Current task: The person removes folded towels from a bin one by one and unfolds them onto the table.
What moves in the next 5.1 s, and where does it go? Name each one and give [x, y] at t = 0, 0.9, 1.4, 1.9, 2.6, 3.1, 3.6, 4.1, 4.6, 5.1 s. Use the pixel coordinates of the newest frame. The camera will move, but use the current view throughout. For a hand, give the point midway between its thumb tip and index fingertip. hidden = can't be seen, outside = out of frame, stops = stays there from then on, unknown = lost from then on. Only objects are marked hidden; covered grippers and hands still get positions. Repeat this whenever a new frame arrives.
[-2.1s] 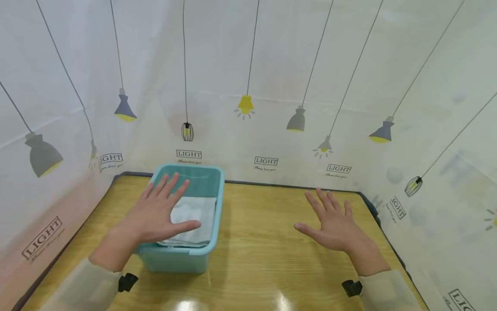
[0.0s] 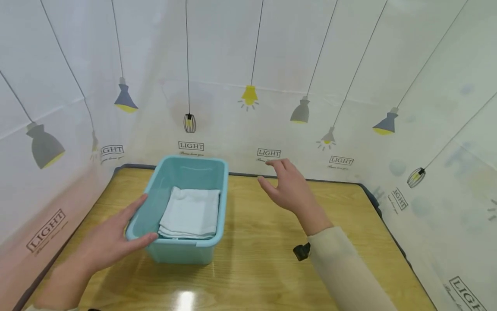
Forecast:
right hand: [264, 170] [221, 144] [203, 136] [189, 133] [177, 156] [177, 168] [181, 185] [185, 194] [184, 191] [183, 187]

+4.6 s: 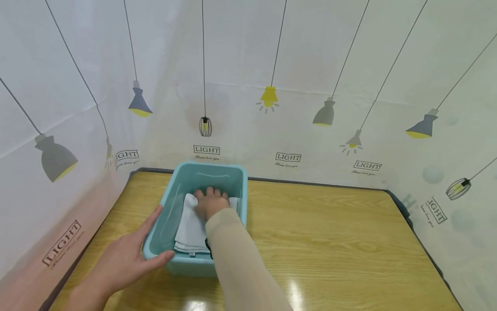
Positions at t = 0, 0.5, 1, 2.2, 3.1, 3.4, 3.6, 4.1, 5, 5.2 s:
white towel: [200, 225] [200, 224] [201, 221] [212, 198] [264, 189] [289, 195] [306, 201] [334, 215] [351, 242] [349, 250]
left hand: [173, 224] [172, 223] [173, 223] [172, 222] [173, 222] [173, 222] [173, 222] [175, 219] [278, 234] [291, 241]
right hand: [199, 197] [199, 193] [198, 189] [193, 164] [230, 145] [250, 151] [269, 158] [303, 175] [327, 207] [327, 216]

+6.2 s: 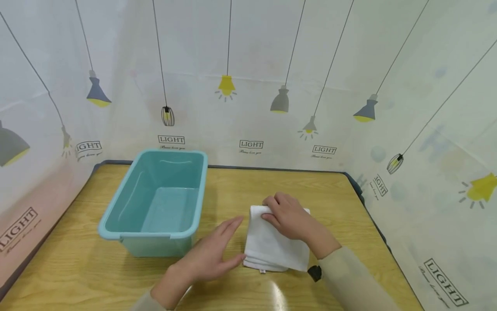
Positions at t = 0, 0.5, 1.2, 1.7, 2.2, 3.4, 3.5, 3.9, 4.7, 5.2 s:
white towel: [277, 242] [265, 230] [265, 230] [265, 230] [265, 230] [265, 228] [265, 227] [265, 224] [263, 219] [261, 216]
left hand: [245, 231] [243, 238] [243, 239] [243, 247] [241, 252] [244, 246] stops
right hand: [264, 209] [252, 201] [276, 213] [291, 233] [286, 237] [280, 199] [279, 197] [278, 189] [277, 178] [273, 174]

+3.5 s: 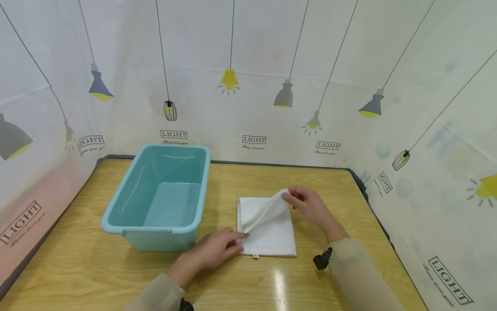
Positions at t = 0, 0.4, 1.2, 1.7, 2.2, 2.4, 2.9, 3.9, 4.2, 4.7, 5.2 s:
white towel: [267, 224] [267, 221] [265, 216] [263, 212] stops
right hand: [282, 193] [281, 186] [280, 174] [276, 170] [274, 173] [275, 173] [259, 183] [247, 181] stops

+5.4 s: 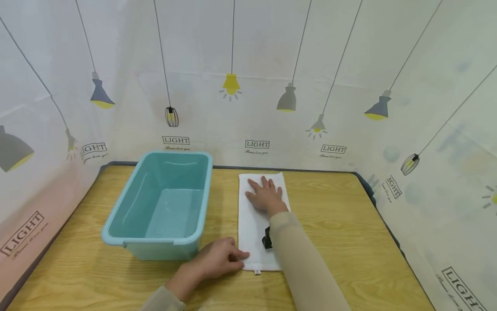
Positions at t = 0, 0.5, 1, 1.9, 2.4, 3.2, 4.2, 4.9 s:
white towel: [264, 220] [264, 220] [264, 220] [264, 220] [266, 221] [266, 223] [278, 221] [287, 222]
left hand: [247, 256] [247, 256] [243, 253] [236, 260] [240, 261] [248, 249] stops
right hand: [249, 184] [249, 185] [254, 199] [246, 262] [248, 249] [271, 226] [312, 220] [337, 232]

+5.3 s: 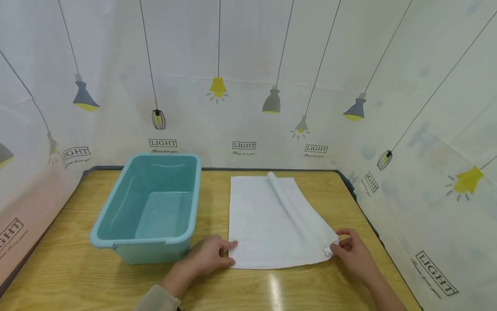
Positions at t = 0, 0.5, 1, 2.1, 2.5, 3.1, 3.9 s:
right hand: [329, 234] [330, 246] [337, 249] [300, 197] [306, 199] [316, 243] [317, 243]

